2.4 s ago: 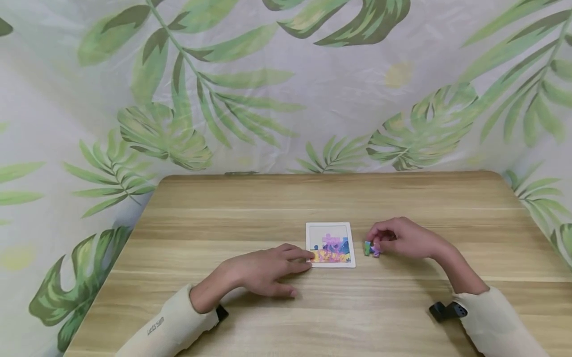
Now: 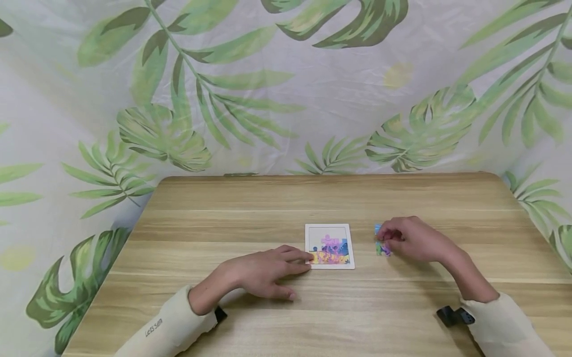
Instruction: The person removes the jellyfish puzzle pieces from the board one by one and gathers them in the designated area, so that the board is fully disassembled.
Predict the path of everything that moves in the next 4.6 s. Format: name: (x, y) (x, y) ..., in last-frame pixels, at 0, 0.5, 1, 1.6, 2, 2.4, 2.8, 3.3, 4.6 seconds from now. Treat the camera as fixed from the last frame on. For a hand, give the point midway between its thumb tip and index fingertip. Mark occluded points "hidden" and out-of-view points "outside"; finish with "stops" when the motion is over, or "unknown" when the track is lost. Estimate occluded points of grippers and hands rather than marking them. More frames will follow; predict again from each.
right hand: (368, 241) (345, 236) (322, 240) stops

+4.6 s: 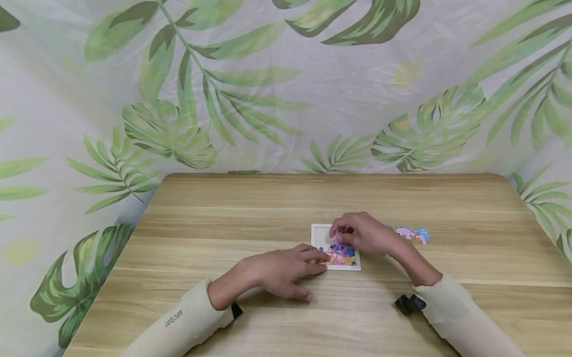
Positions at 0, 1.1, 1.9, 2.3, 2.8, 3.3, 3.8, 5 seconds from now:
pink and purple puzzle piece: (340, 241) (349, 241) (388, 249) (406, 252) (411, 252) (409, 251) stops
right hand: (324, 237) (338, 235) (374, 242) (393, 246) (398, 244) (393, 244) (388, 240) (331, 244)

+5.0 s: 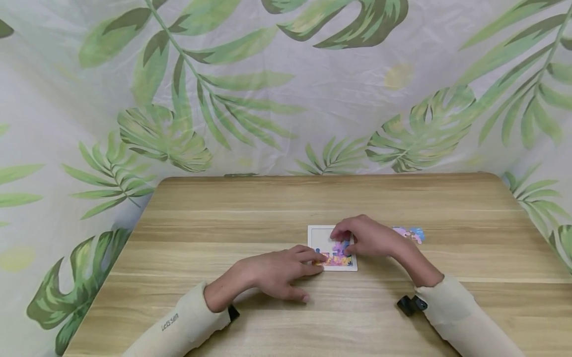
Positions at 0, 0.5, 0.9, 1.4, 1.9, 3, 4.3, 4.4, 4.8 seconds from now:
pink and dark blue puzzle piece: (341, 249) (342, 246) (342, 248) (342, 247) (342, 245) (348, 245) (424, 252) stops
right hand: (327, 245) (328, 244) (327, 243) (329, 241) (329, 240) (334, 240) (408, 246) stops

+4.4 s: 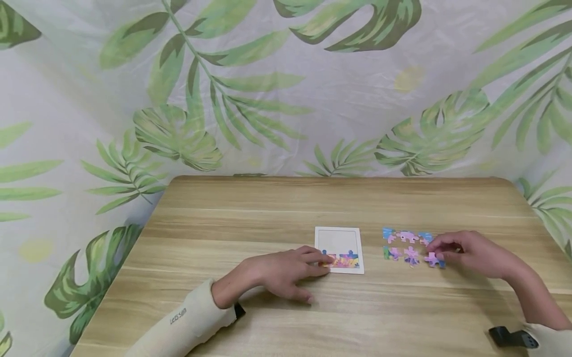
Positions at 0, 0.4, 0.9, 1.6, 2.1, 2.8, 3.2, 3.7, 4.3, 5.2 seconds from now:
left hand: (310, 283) (311, 283) (311, 283) (311, 282) (297, 274) (299, 281) (300, 285) stops
right hand: (418, 251) (419, 251) (418, 253) (415, 250) (374, 247) (316, 255) (315, 256) (315, 256) (314, 257) (323, 247)

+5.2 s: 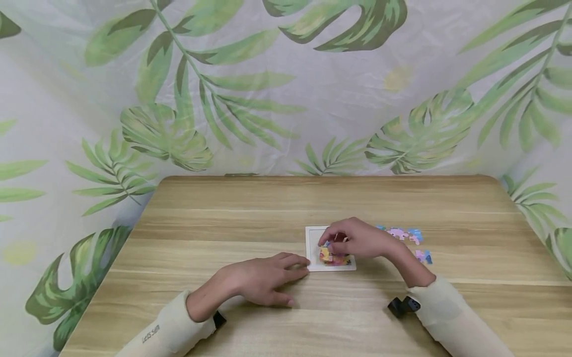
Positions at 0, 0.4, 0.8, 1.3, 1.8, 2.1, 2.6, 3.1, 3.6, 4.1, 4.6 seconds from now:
yellow corner puzzle piece with blue tab: (326, 253) (343, 257) (366, 263) (385, 271) (387, 271) (386, 272) stops
right hand: (314, 246) (329, 251) (352, 256) (371, 264) (372, 265) (371, 265) (371, 264) (372, 262) (352, 257) (324, 255) (311, 254)

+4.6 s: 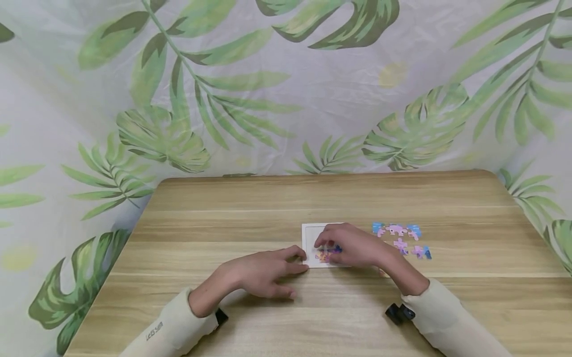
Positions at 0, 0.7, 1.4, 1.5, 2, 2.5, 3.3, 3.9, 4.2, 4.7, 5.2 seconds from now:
pink and orange puzzle piece: (324, 256) (324, 255) (325, 255) (326, 255) (324, 255) (330, 253) (379, 262) (407, 269) stops
right hand: (311, 252) (311, 253) (314, 253) (314, 254) (311, 251) (319, 247) (365, 257) (392, 263) stops

